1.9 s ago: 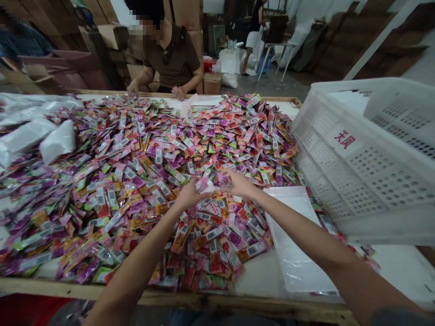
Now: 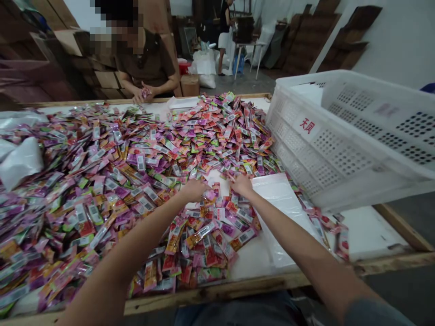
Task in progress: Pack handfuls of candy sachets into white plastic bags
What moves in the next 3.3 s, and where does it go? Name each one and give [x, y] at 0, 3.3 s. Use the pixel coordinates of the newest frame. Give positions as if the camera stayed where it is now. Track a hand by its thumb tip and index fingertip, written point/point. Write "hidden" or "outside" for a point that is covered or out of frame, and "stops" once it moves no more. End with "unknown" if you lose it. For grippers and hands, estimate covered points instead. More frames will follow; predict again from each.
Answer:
handful of colorful candy sachets: [209, 191] [215, 237]
left hand: [202, 198]/[210, 189] [202, 243]/[201, 229]
right hand: [229, 183]/[234, 181] [224, 249]/[222, 236]

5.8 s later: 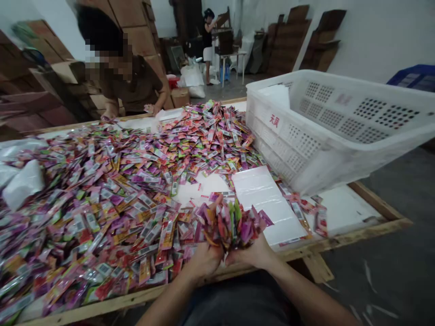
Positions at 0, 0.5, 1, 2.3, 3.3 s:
handful of colorful candy sachets: [231, 224] [287, 221] [325, 206] [323, 186] [243, 202]
white plastic bag: [266, 204] [266, 204] [263, 200] [218, 210] [195, 214]
right hand: [222, 262]/[224, 219] [285, 240]/[284, 227] [307, 216]/[311, 212] [298, 195]/[304, 182] [238, 217]/[237, 204]

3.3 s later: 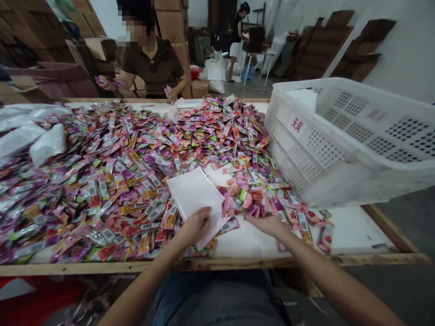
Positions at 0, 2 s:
white plastic bag: [198, 203] [181, 178]
left hand: [209, 220]/[212, 224] [204, 200]/[207, 195]
right hand: [241, 214]/[242, 201] [206, 211]/[201, 202]

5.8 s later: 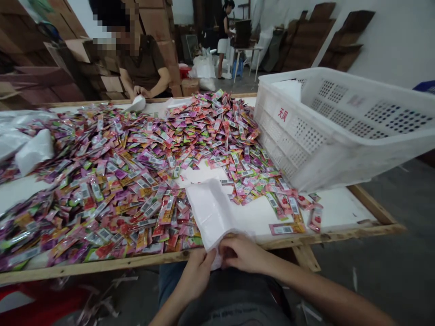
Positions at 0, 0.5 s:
white plastic bag: [213, 217] [212, 234]
left hand: [220, 246]/[219, 263] [195, 266]/[194, 280]

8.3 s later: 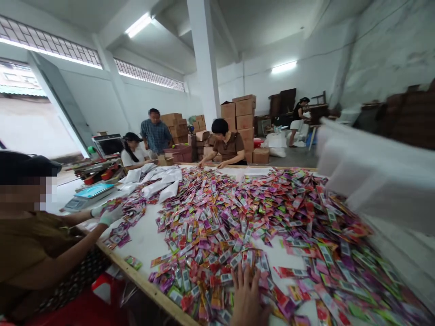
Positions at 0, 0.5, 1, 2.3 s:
left hand: [264, 307]/[259, 270] [262, 304]/[255, 272] [262, 302]/[256, 275] [261, 298]/[257, 277]

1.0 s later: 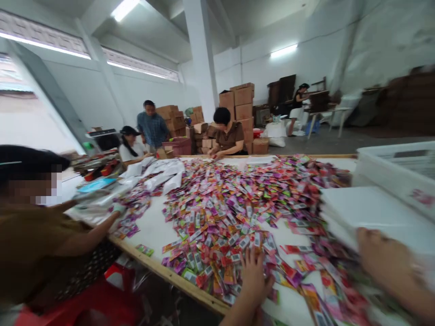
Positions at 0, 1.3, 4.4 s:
stack of white plastic bags: hidden [382, 259] [332, 221]
left hand: [269, 276]/[262, 254] [268, 273]/[263, 256] [236, 218]/[239, 204]

